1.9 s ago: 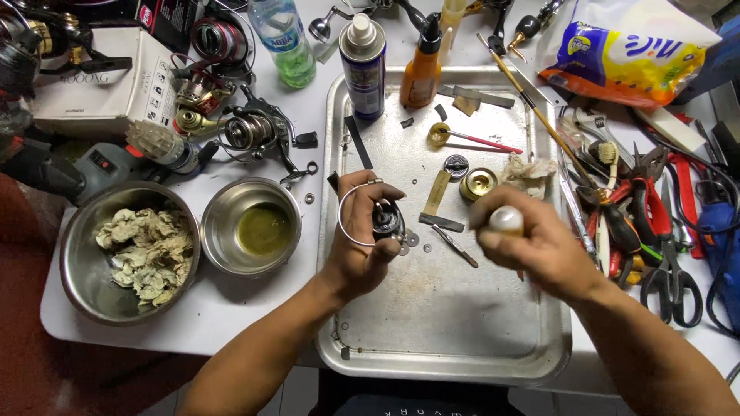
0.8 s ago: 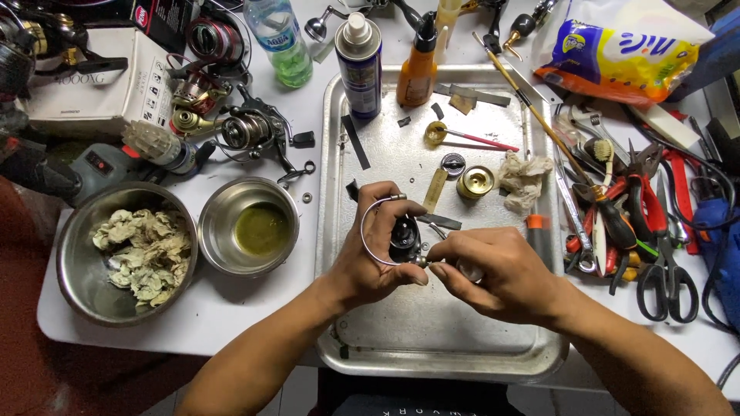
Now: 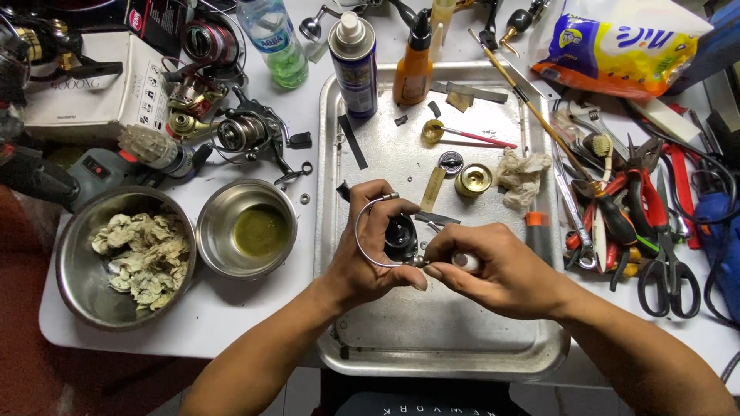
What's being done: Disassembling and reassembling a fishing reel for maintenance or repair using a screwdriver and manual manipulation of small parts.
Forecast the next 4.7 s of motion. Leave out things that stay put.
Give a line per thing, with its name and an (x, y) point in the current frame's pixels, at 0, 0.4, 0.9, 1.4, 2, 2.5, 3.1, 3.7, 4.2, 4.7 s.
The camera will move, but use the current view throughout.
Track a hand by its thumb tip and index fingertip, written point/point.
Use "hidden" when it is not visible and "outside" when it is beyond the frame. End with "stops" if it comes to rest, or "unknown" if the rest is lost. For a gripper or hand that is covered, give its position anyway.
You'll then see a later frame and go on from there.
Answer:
black spinning reel body: (399, 236) (399, 240) (390, 239) (392, 239) (391, 237) (318, 209) (260, 212) (360, 257) (379, 257) (390, 252)
yellow and white screwdriver: (466, 262) (466, 258) (460, 256) (462, 256) (469, 255) (460, 229) (418, 168) (452, 234) (458, 245) (471, 238)
curved metal bail wire: (356, 232) (359, 243) (352, 249) (353, 249) (350, 244) (318, 171) (238, 157) (356, 205) (381, 206) (395, 204)
left hand: (425, 294)/(412, 207) (435, 301)/(416, 210) (440, 292)/(402, 213) (439, 289)/(402, 212) (437, 288)/(400, 208) (249, 205)/(317, 156) (157, 188)/(251, 168) (291, 194)/(374, 242) (322, 191)/(392, 247) (323, 197)/(422, 224)
right hand: (432, 264)/(429, 265) (433, 259)/(441, 283) (434, 258)/(441, 276) (436, 255)/(450, 277) (435, 255)/(435, 257) (423, 231)/(424, 218) (338, 176)/(336, 169) (413, 240)/(404, 210) (419, 255)/(406, 231) (428, 249)/(421, 231)

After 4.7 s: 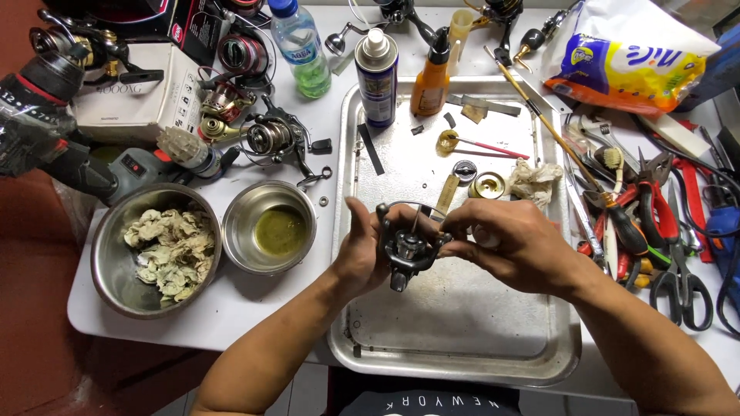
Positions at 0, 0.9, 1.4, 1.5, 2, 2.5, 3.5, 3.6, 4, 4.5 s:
black spinning reel body: (407, 248) (377, 230) (375, 229) (375, 230) (372, 229) (353, 222) (348, 215) stops
yellow and white screwdriver: (484, 236) (538, 201) (506, 212) (505, 212) (500, 217) (488, 228) (472, 229) (476, 225) (482, 234) (482, 221)
curved metal bail wire: (413, 203) (396, 186) (392, 183) (392, 182) (390, 182) (370, 171) stops
left hand: (346, 194)/(437, 224) (373, 218)/(388, 206) (375, 218)/(391, 204) (377, 217)/(392, 201) (373, 215)/(389, 202) (381, 220)/(379, 204) (377, 215)/(378, 209) (374, 213)/(376, 207) (378, 215)/(378, 207) (373, 210)/(367, 201)
right hand: (444, 245)/(438, 228) (586, 182)/(567, 185) (547, 200)/(533, 197) (547, 199)/(532, 198) (529, 213)/(521, 205) (493, 241)/(482, 220) (478, 231)/(443, 221) (464, 228)/(446, 217) (504, 202)/(467, 233) (516, 239)/(501, 189)

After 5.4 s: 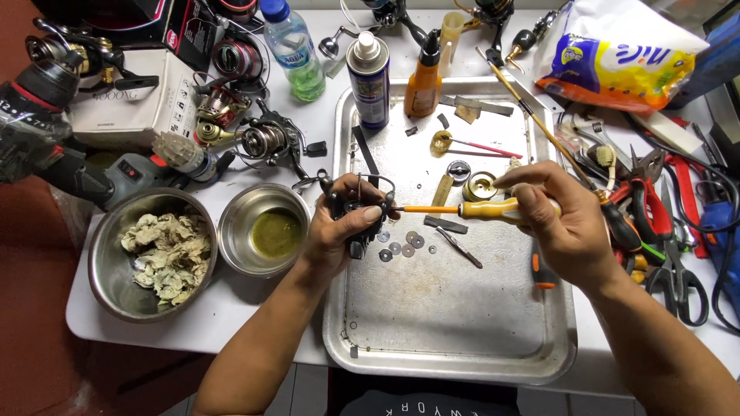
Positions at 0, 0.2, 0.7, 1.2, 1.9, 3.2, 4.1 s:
black spinning reel body: (356, 216) (353, 214) (352, 211) (356, 211) (359, 216) (359, 214) (333, 205)
yellow and white screwdriver: (481, 209) (478, 206) (475, 202) (479, 201) (481, 206) (481, 206) (460, 199)
curved metal bail wire: (372, 176) (371, 174) (370, 172) (374, 172) (373, 176) (375, 176) (350, 162)
left hand: (375, 213)/(372, 195) (370, 209)/(372, 191) (368, 202)/(368, 185) (374, 208)/(372, 188) (373, 210)/(373, 193) (377, 210)/(375, 192) (355, 201)/(351, 178)
right hand: (521, 192)/(502, 187) (507, 217)/(514, 173) (503, 212)/(508, 160) (511, 207)/(512, 167) (533, 190)/(506, 183) (535, 208)/(523, 167) (492, 209)/(499, 153)

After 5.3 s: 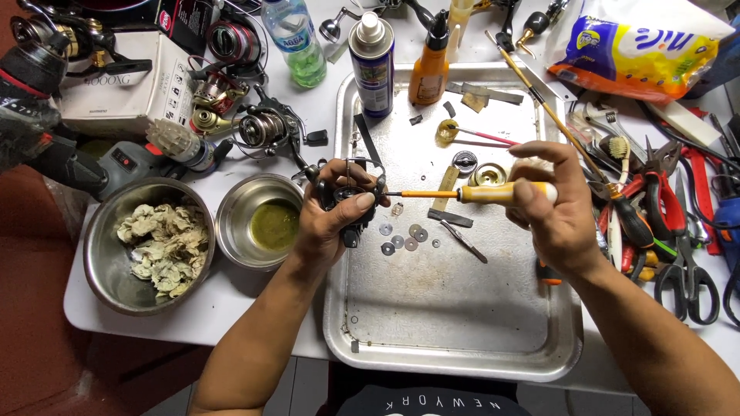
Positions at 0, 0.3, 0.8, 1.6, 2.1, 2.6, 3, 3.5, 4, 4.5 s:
black spinning reel body: (349, 205) (350, 205) (349, 204) (353, 206) (361, 216) (390, 235) (385, 229) (273, 195) (274, 192) (310, 205)
yellow and white screwdriver: (478, 194) (478, 195) (480, 193) (482, 188) (546, 184) (479, 239) (472, 240) (397, 199) (344, 171) (435, 165)
curved metal bail wire: (362, 158) (362, 159) (365, 160) (368, 164) (382, 173) (403, 192) (403, 190) (272, 139) (268, 136) (320, 155)
left hand: (371, 196)/(366, 177) (372, 197)/(366, 177) (371, 196)/(367, 175) (375, 197)/(370, 179) (385, 213)/(385, 193) (426, 243)/(420, 220) (421, 232)/(414, 213) (280, 170)/(275, 154) (280, 166)/(273, 153) (333, 191)/(329, 171)
right hand: (525, 182)/(517, 148) (548, 173)/(503, 163) (550, 174)/(512, 147) (520, 186)/(530, 130) (575, 181)/(565, 164) (442, 242)/(438, 227) (445, 236)/(443, 226) (395, 219)/(395, 196) (353, 191)/(350, 168) (406, 181)/(400, 157)

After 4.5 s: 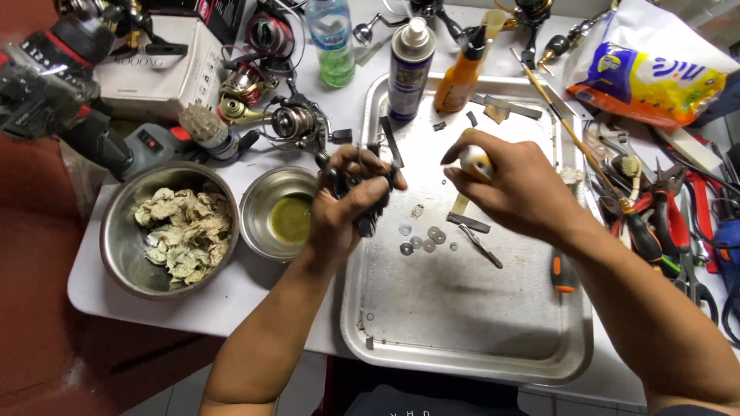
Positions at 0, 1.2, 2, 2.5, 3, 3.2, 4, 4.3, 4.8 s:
black spinning reel body: (361, 193) (436, 226) (432, 220) (437, 232) (443, 230) (444, 235) (441, 247) (444, 240) (458, 279)
yellow and white screwdriver: (478, 165) (497, 222) (517, 207) (528, 198) (527, 197) (524, 198) (527, 197) (534, 191) (547, 179)
curved metal bail wire: (376, 146) (442, 192) (456, 194) (459, 198) (462, 192) (461, 193) (466, 192) (470, 187) (479, 176)
left hand: (386, 181)/(381, 162) (454, 242)/(447, 226) (453, 239)/(446, 219) (459, 257)/(455, 237) (472, 250)/(465, 242) (464, 245)/(465, 249) (462, 267)/(465, 261) (471, 263)/(461, 265) (480, 321)/(469, 287)
right hand: (448, 179)/(443, 155) (471, 231)/(468, 221) (483, 215)/(480, 208) (497, 197)/(486, 196) (497, 201)/(490, 197) (496, 205)/(485, 200) (499, 206)/(491, 201) (507, 201)/(501, 195) (518, 188)/(514, 187)

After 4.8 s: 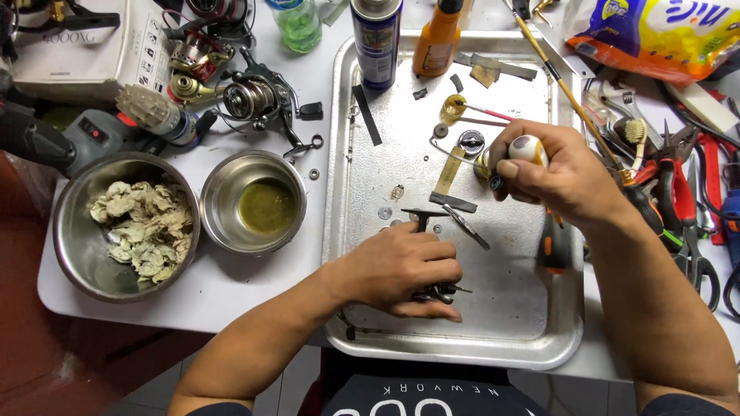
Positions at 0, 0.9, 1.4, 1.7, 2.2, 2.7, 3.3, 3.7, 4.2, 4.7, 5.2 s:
yellow and white screwdriver: (532, 158) (525, 166) (510, 185) (471, 209) hidden hidden hidden hidden hidden hidden (498, 271)
curved metal bail wire: (456, 157) (448, 178) (440, 204) (434, 237) hidden hidden hidden hidden hidden (380, 272) (380, 279)
small metal line roller: hidden hidden hidden hidden (426, 248) (428, 251) (426, 240) (426, 241) (424, 226) (435, 224) (446, 232)
left hand: (457, 318)/(447, 279) (463, 299)/(482, 258) (415, 221)/(396, 192) (401, 222)/(416, 218) (418, 267)/(429, 242) (417, 266)/(432, 247) (419, 252)/(430, 244) (415, 241)/(430, 247) (405, 231)/(420, 235) (398, 220)/(415, 229) (395, 229)/(415, 237)
right hand: (499, 171)/(496, 168) (493, 173)/(482, 176) (488, 201)/(473, 199) (441, 218)/(433, 219) (435, 254)/(427, 237) (443, 250)/(435, 257) (442, 237)/(437, 236) (445, 239)/(441, 237) (442, 229)/(433, 226) (439, 223)/(419, 218) (450, 225)/(421, 234)

